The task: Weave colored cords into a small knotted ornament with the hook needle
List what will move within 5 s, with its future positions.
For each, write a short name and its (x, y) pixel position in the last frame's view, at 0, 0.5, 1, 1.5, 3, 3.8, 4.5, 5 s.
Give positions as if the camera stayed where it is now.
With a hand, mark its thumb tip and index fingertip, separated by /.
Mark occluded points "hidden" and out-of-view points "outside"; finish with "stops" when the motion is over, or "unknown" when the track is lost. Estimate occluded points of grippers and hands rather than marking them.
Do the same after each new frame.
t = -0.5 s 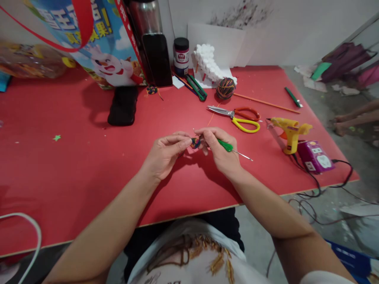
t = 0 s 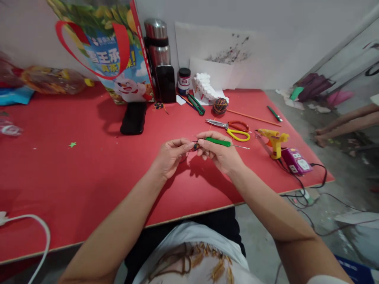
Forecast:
left hand: (197, 144)/(193, 145) (196, 143)/(196, 138) (192, 140)/(190, 132) (197, 143)/(194, 140) (193, 143)/(190, 134) (196, 146)/(194, 132) (197, 146)/(193, 130) (195, 145)/(189, 126)
right hand: (198, 141)/(198, 137) (198, 147)/(199, 138) (196, 143)/(197, 135) (199, 145)/(198, 139) (206, 138)/(203, 137) stops

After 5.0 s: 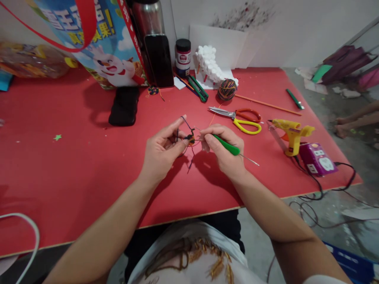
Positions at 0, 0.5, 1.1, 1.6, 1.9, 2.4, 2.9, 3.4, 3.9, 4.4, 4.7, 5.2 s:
green-handled crochet hook: (227, 145) (231, 148) (231, 148) (220, 143) (217, 144) (219, 140) (231, 138) (230, 142) (227, 145) (226, 147) (225, 147) (223, 147)
small multicolored knotted cord ornament: (190, 139) (187, 143) (180, 146) (192, 143) (194, 145) (196, 143) (190, 140) (190, 143) (190, 143) (191, 144) (192, 145) (195, 146)
left hand: (192, 141)/(185, 117) (186, 147)/(197, 135) (183, 147)/(198, 142) (193, 145)/(193, 126) (195, 147)/(197, 127) (201, 151)/(203, 132) (193, 141)/(189, 123) (193, 142)/(193, 130) (194, 142)/(194, 132) (195, 142)/(192, 132) (195, 142)/(191, 134) (196, 147)/(191, 121)
right hand: (207, 135)/(201, 133) (212, 136)/(204, 135) (212, 135)/(205, 139) (198, 139)/(199, 134) (197, 140)/(198, 138) (198, 134)/(201, 139) (218, 121)/(209, 130) (215, 128)/(208, 131) (212, 130)/(205, 133) (211, 133)/(204, 133) (211, 132)/(204, 132) (208, 135)/(201, 136)

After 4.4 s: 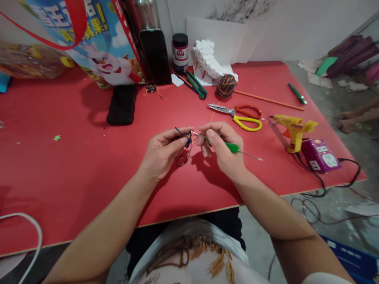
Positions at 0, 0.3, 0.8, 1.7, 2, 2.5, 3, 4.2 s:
green-handled crochet hook: (224, 145) (223, 145) (221, 145) (216, 141) (217, 138) (216, 138) (217, 138) (219, 145)
small multicolored knotted cord ornament: (188, 142) (189, 143) (192, 144) (193, 143) (194, 140) (194, 139) (194, 137) (194, 142)
left hand: (192, 140)/(189, 130) (192, 141)/(188, 132) (194, 145)/(189, 118) (193, 142)/(188, 121) (194, 145)/(189, 121) (194, 144)/(189, 121) (191, 141)/(190, 125) (198, 144)/(188, 118)
right hand: (208, 131)/(201, 131) (208, 130)/(201, 130) (206, 133)/(199, 134) (194, 143)/(200, 136) (197, 139)/(202, 133) (195, 141)/(200, 133) (196, 139)/(202, 132) (201, 134)/(197, 139)

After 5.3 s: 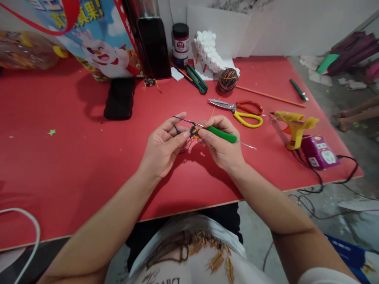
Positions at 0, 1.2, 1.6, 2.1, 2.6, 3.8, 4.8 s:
green-handled crochet hook: (222, 134) (219, 147) (221, 148) (222, 143) (224, 137) (221, 142) (220, 140)
left hand: (193, 133)/(186, 114) (194, 136)/(186, 116) (195, 139)/(184, 110) (196, 141)/(186, 111) (190, 131)/(191, 118) (194, 135)/(186, 115) (194, 137)/(184, 116)
right hand: (198, 131)/(206, 127) (193, 139)/(204, 137) (199, 139)/(200, 138) (197, 137)/(202, 135) (199, 133)/(207, 130) (198, 137)/(199, 133) (197, 136)/(197, 134)

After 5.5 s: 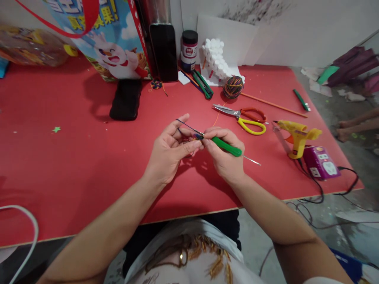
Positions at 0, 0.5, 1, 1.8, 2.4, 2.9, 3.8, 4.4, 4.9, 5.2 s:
green-handled crochet hook: (227, 146) (228, 149) (229, 148) (231, 149) (232, 149) (232, 151) (233, 152) (230, 155) (223, 163) (222, 161)
left hand: (201, 141)/(190, 117) (202, 141)/(188, 120) (198, 140)/(184, 120) (196, 140)/(184, 119) (195, 140)/(184, 118) (197, 140)/(187, 119) (196, 140)/(191, 136) (195, 138)/(190, 137) stops
right hand: (204, 140)/(206, 138) (210, 137)/(205, 137) (208, 140)/(207, 142) (208, 140)/(209, 142) (209, 139)/(209, 142) (209, 142)/(208, 144) (209, 142)/(208, 145) (207, 145)/(205, 145) (202, 151)/(199, 149) (200, 151)/(198, 149)

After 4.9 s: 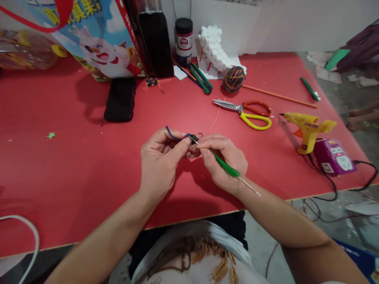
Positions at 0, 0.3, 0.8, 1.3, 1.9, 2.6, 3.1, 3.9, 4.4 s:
green-handled crochet hook: (225, 165) (223, 164) (230, 153) (232, 154) (227, 163) (224, 166) (224, 165) (229, 159) (235, 156)
small multicolored knotted cord ornament: (192, 140) (193, 139) (197, 141) (200, 134) (197, 140) (190, 148) (194, 144) stops
left hand: (191, 140)/(184, 138) (192, 141)/(187, 139) (197, 142)/(190, 138) (182, 126)/(186, 129) (189, 140)/(192, 142) (185, 130)/(197, 141) (196, 143)/(193, 131) (192, 141)/(191, 124) (190, 143)/(197, 128)
right hand: (201, 152)/(197, 151) (199, 153)/(196, 151) (205, 142)/(199, 138) (208, 142)/(203, 138) (205, 149)/(198, 144) (202, 156)/(193, 152) (202, 155)/(194, 150) (208, 149)/(198, 150) (213, 146)/(204, 149)

